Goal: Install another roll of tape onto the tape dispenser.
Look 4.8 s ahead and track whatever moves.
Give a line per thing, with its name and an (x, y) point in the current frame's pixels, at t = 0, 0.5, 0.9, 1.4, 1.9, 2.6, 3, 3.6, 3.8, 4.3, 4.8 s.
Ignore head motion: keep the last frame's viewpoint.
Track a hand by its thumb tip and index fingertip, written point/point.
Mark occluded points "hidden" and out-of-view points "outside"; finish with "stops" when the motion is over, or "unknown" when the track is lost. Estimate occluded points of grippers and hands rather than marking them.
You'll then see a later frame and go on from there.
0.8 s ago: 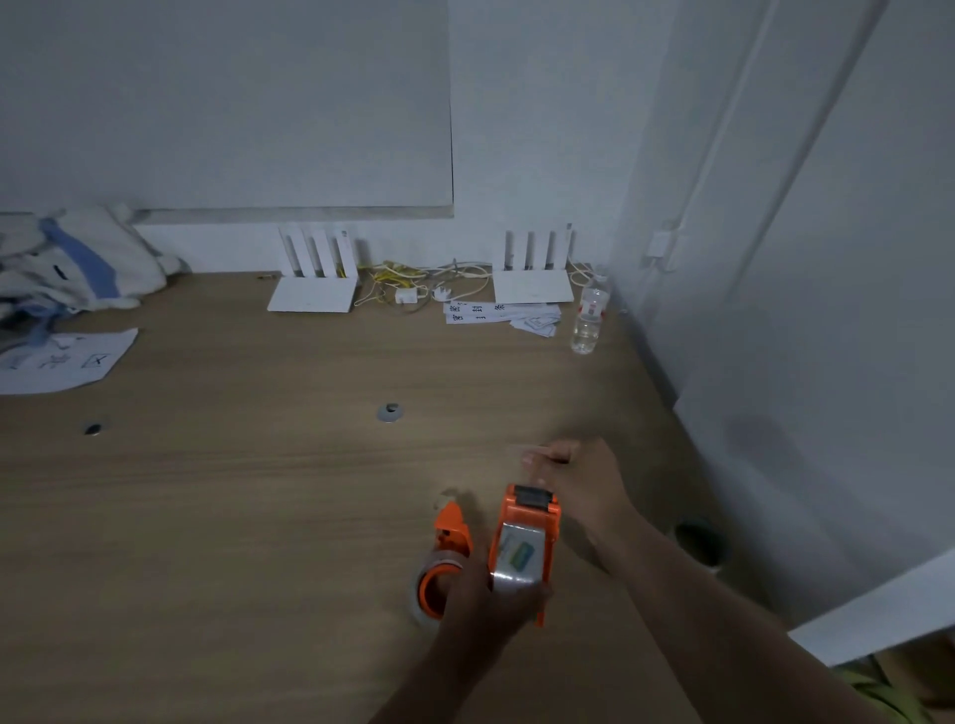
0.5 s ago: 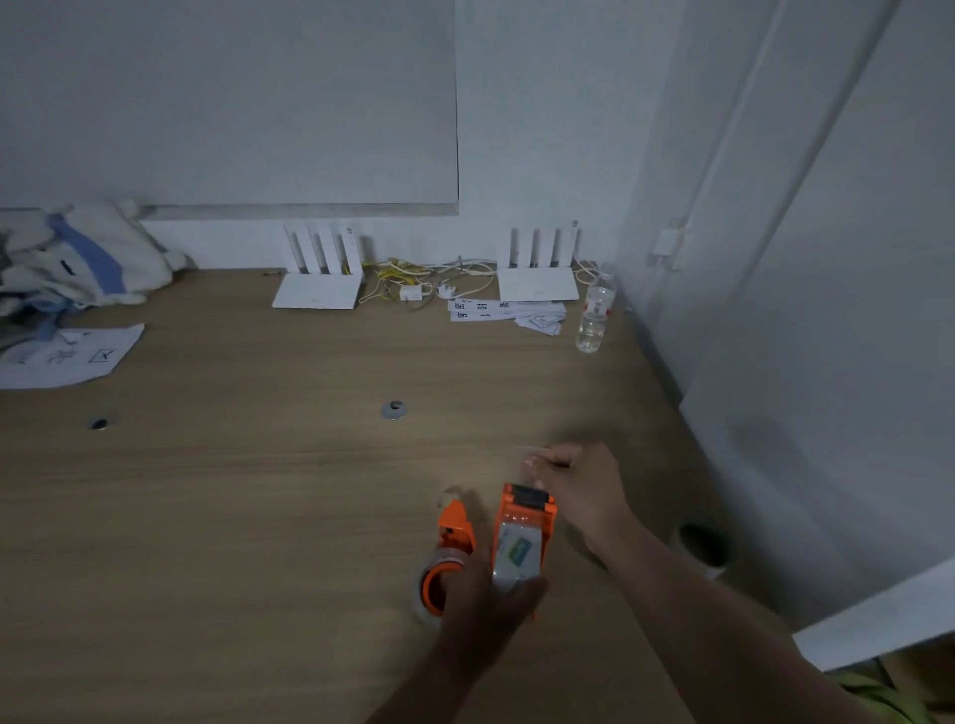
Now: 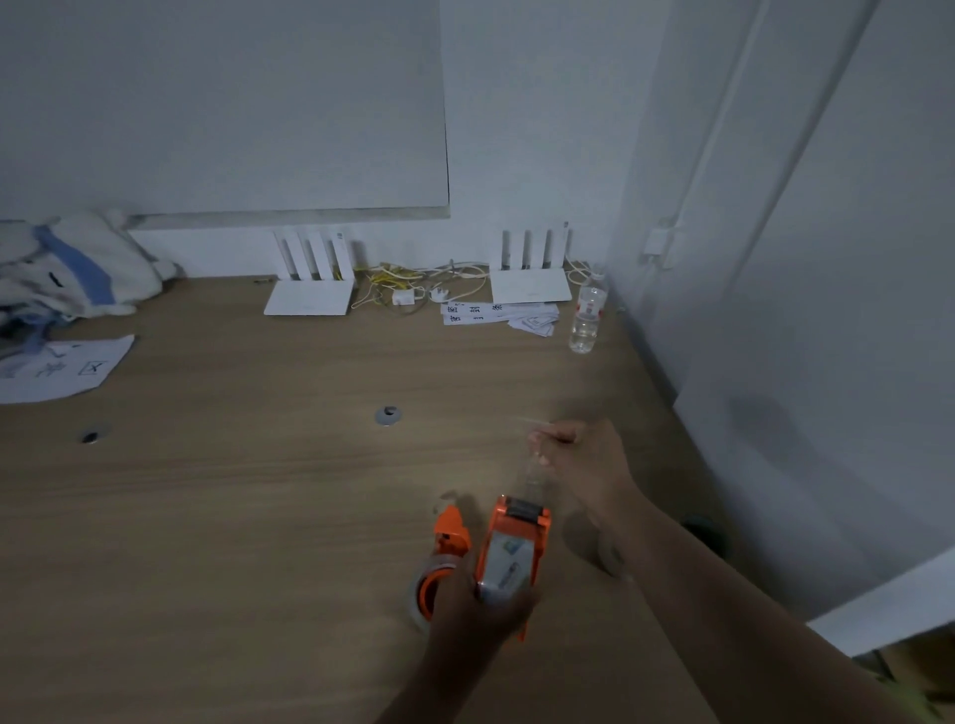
orange tape dispenser with clear tape roll: (510, 557) (518, 542) (516, 537) (522, 544) (534, 559) (529, 549) (533, 555) (546, 563) (554, 565) (549, 570) (546, 572)
left hand: (526, 597)/(511, 573) (540, 590)/(520, 569) (534, 579)/(521, 540) (545, 596)/(530, 585) (550, 610)/(530, 606) (537, 589)/(537, 565) (541, 586)/(539, 574) (516, 563)/(510, 566) (544, 582)/(522, 568) (531, 600)/(504, 574) (536, 606)/(511, 577)
right hand: (529, 434)/(533, 439) (539, 426)/(539, 439) (538, 423)/(538, 434) (535, 445)/(539, 461) (535, 479)/(551, 491) (549, 536)/(528, 556) (553, 562)/(515, 570) (542, 579)/(546, 569) (557, 580)/(572, 568) (565, 581)/(574, 571) (567, 589)/(567, 575)

